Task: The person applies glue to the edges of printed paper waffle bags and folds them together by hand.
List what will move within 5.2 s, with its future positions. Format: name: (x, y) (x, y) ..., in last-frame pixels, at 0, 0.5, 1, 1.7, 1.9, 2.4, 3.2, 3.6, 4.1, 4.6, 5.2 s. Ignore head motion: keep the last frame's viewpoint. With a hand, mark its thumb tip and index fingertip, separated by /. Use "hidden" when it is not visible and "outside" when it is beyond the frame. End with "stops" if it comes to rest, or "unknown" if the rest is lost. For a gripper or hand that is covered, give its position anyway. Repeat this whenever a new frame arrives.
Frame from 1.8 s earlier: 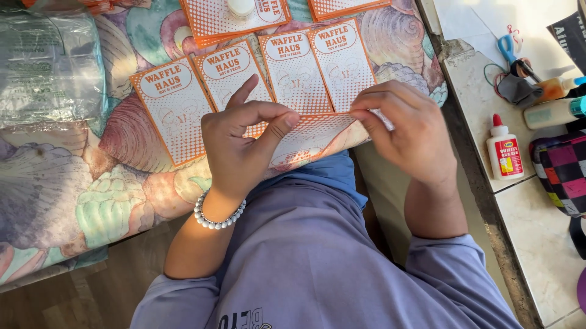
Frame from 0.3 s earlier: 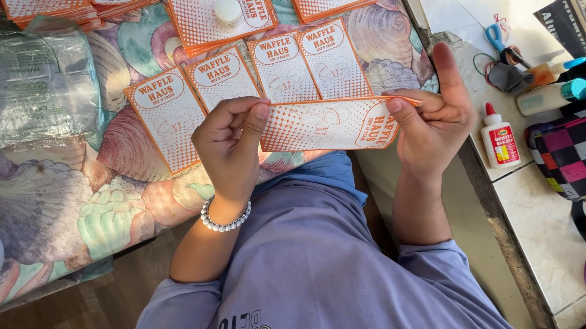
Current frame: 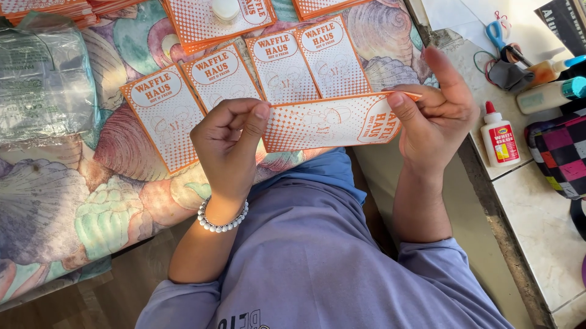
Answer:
orange and white paper waffle bag: (331, 122) (341, 137) (337, 138) (340, 136) (340, 136) (342, 131) (415, 100) (415, 92) (387, 69) (395, 68) (395, 68)
orange and white paper waffle bag: (331, 59) (331, 59) (331, 59) (331, 59) (331, 59) (331, 59) (344, 44) (347, 38) (332, 66) (354, 78) (348, 86)
left hand: (265, 108)/(262, 107) (319, 160)/(321, 130) (322, 170)/(319, 138) (315, 178)/(318, 141) (315, 176)/(319, 141) (326, 170)/(323, 142) (341, 73)/(341, 86) (347, 65)/(365, 61) (321, 80)/(337, 84) (315, 105)/(322, 81) (319, 116)/(320, 98)
right hand: (393, 93)/(434, 51) (367, 108)/(371, 100) (322, 157)/(320, 124) (371, 117)/(370, 97) (372, 122)/(368, 100) (420, 135)/(424, 119) (431, 123)/(441, 108) (434, 112)/(443, 97) (365, 95)/(394, 68) (404, 92)/(424, 75) (492, 148)/(509, 126)

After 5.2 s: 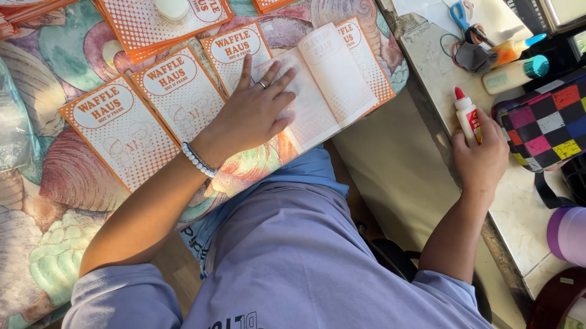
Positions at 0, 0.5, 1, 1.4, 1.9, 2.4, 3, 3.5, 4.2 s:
orange and white paper waffle bag: (319, 87) (316, 85) (314, 81) (309, 78) (308, 77) (309, 77) (309, 79) (306, 93) (311, 79)
white glue bottle with red tip: (471, 121) (545, 124) (344, 129) (337, 127) (349, 120) (356, 121) (346, 129) (371, 115) (348, 131)
left hand: (292, 117)/(291, 98) (295, 134)/(305, 102) (296, 139)/(307, 109) (296, 139)/(304, 102) (294, 140)/(304, 103) (295, 141)/(305, 101) (295, 139)/(305, 102) (295, 141)/(306, 94) (293, 137)/(312, 99)
right hand: (463, 132)/(478, 109) (582, 137)/(567, 120) (327, 143)/(340, 131) (320, 131)/(332, 123) (334, 121)/(342, 118) (339, 121)/(347, 119) (329, 131)/(338, 130) (355, 113)/(363, 111) (331, 132)/(344, 129)

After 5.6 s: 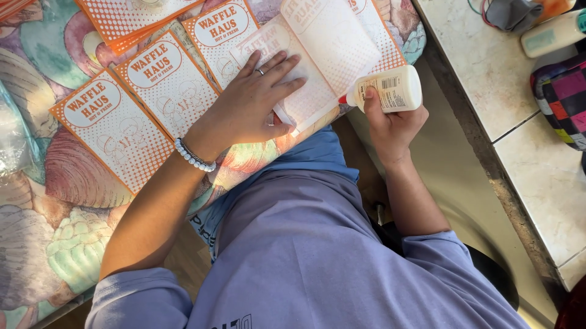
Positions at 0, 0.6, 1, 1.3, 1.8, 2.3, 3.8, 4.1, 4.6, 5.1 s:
orange and white paper waffle bag: (309, 57) (318, 70) (313, 68) (276, 76) (265, 79) (264, 81) (264, 81) (264, 81) (264, 81) (263, 77)
white glue bottle with red tip: (386, 91) (431, 80) (426, 80) (417, 77) (399, 64) (405, 97) (421, 101) (395, 93) (411, 75) (412, 79)
left hand: (290, 128)/(304, 81) (315, 52)/outside (270, 61)/(267, 37) (229, 82)/(206, 25) (256, 83)/(252, 78) (332, 145)/(325, 124) (294, 145)/(284, 144) (199, 228)/(195, 233) (134, 300)/(145, 289) (234, 143)/(255, 116)
right hand: (373, 89)/(379, 86) (447, 71)/(426, 68) (442, 70)/(422, 68) (436, 61)/(408, 70) (419, 53)/(382, 61) (423, 103)/(386, 87) (425, 110)/(412, 89) (416, 96)/(380, 80) (427, 77)/(397, 62) (416, 77)/(408, 62)

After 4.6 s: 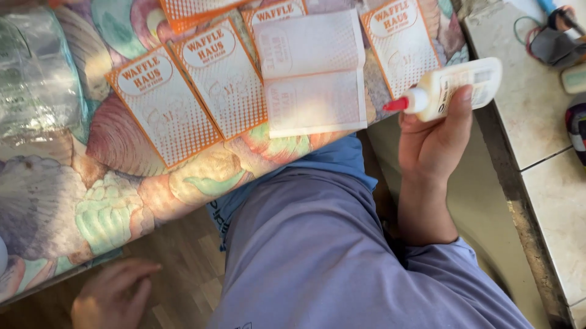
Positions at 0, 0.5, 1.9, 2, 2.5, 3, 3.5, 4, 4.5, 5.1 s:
white glue bottle with red tip: (453, 90) (450, 95) (445, 95) (448, 95) (456, 95) (440, 93) (444, 98) (337, 120) (332, 131) (353, 120)
left hand: (145, 275)/(158, 265) (267, 134)/(292, 111) (209, 287)/(201, 256) (221, 291)/(220, 286) (235, 268)/(234, 276) (238, 228)/(239, 227) (284, 103)/(289, 99) (291, 132)/(293, 114) stops
right hand: (469, 92)/(440, 76) (456, 93)/(447, 79) (448, 91)/(446, 81) (454, 90)/(448, 81) (463, 89)/(455, 86) (448, 88)/(438, 77) (437, 96)/(447, 86) (321, 126)/(329, 116) (314, 131)/(330, 121) (335, 121)/(344, 114)

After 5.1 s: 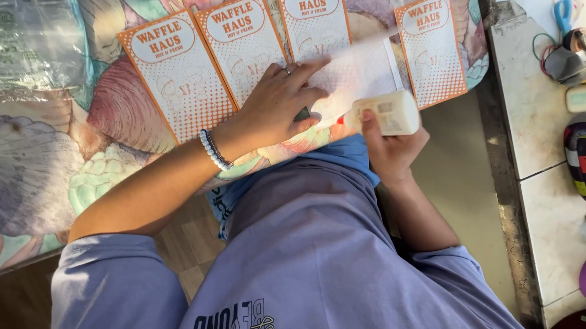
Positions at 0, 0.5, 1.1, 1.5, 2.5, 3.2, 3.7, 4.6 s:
orange and white paper waffle bag: (350, 66) (352, 53) (350, 51) (349, 53) (345, 53) (344, 53) (343, 52) (343, 80)
white glue bottle with red tip: (385, 114) (393, 110) (381, 113) (416, 102) (449, 87) (431, 95) (456, 85) (538, 114)
left hand: (314, 121)/(321, 98) (315, 121)/(327, 84) (316, 119)/(328, 80) (316, 121)/(330, 79) (316, 120)/(328, 80) (314, 121)/(327, 79) (313, 124)/(326, 80) (362, 55)/(356, 26)
right hand: (367, 113)/(376, 107) (378, 107)/(383, 105) (362, 108)/(373, 109) (402, 95)/(404, 101) (440, 81)/(442, 87) (421, 89)/(419, 101) (446, 77)/(448, 82) (547, 102)/(569, 130)

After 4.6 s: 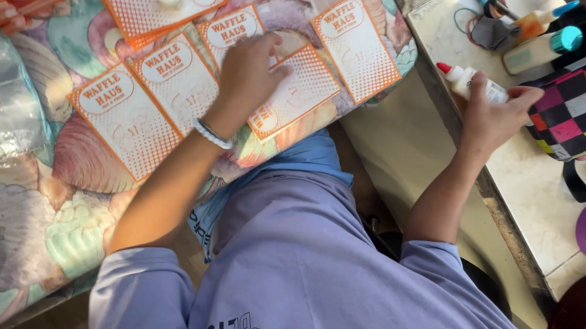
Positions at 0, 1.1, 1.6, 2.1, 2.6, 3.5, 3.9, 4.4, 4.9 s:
orange and white paper waffle bag: (293, 93) (295, 131) (273, 140) (257, 147) (266, 154) (280, 129) (282, 131) (293, 144) (290, 143)
left hand: (292, 69)/(279, 46) (275, 127)/(262, 109) (238, 120)/(236, 121) (234, 117)/(233, 119) (268, 158)/(240, 117) (217, 120)/(220, 117) (216, 128)/(221, 126) (273, 164)/(267, 134) (273, 172)/(260, 135)
right hand: (482, 74)/(510, 96) (308, 109)/(372, 42) (304, 107)/(366, 37) (274, 94)/(285, 94) (284, 144)/(275, 68) (334, 85)/(375, 33) (336, 83)/(382, 28) (312, 107)/(306, 105) (285, 143)/(284, 120)

